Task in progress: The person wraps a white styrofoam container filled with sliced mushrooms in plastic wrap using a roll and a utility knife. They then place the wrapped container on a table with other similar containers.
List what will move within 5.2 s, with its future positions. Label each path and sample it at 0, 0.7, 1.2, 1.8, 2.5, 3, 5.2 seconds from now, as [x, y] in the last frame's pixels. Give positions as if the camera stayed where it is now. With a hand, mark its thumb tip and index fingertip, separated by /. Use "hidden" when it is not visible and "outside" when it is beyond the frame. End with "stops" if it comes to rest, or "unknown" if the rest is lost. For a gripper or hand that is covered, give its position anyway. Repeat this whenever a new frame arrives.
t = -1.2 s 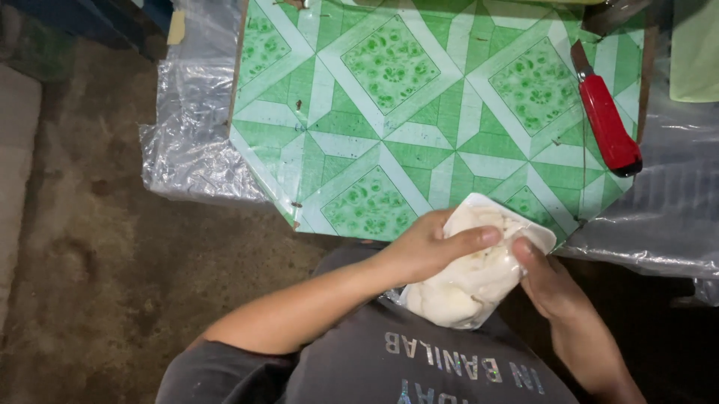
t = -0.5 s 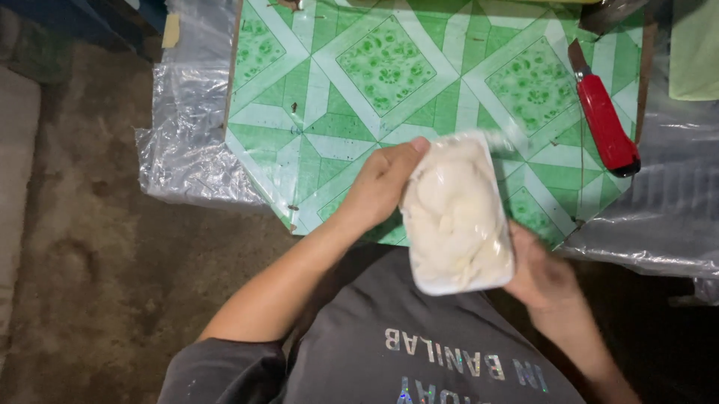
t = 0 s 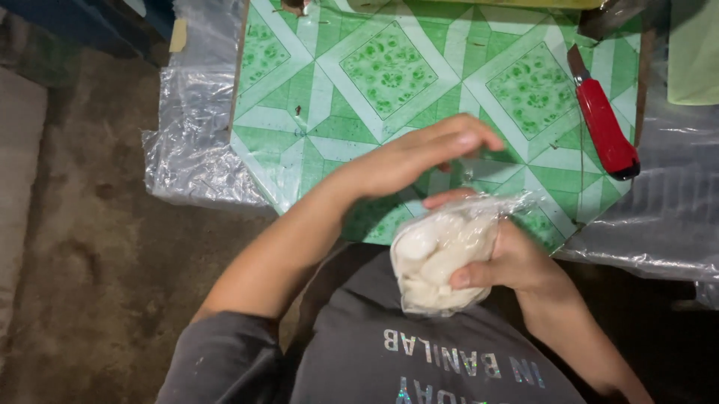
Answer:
plastic-wrapped white tray of mushrooms: [445, 256] [488, 252] [466, 258] [459, 257] [459, 273] [462, 285] [470, 273]
left hand: [477, 144]/[499, 158] [443, 31]/[443, 46] unknown
right hand: [449, 300]/[425, 205] [478, 254]/[515, 180] [472, 258]/[491, 192] [466, 254]/[484, 194] [486, 227]/[481, 225] [545, 207]/[590, 165] [482, 251]/[494, 212]

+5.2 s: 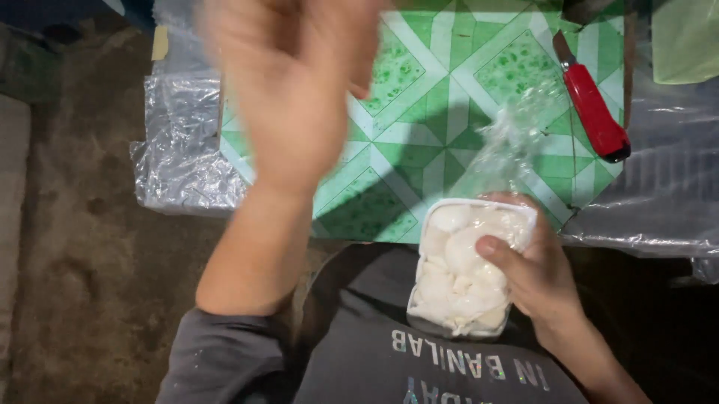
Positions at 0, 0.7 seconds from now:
plastic-wrapped white tray of mushrooms: [470, 266] [471, 287]
left hand: outside/[366, 34] [480, 172]/[449, 219]
right hand: [481, 243]/[490, 203] [510, 206]/[536, 145]

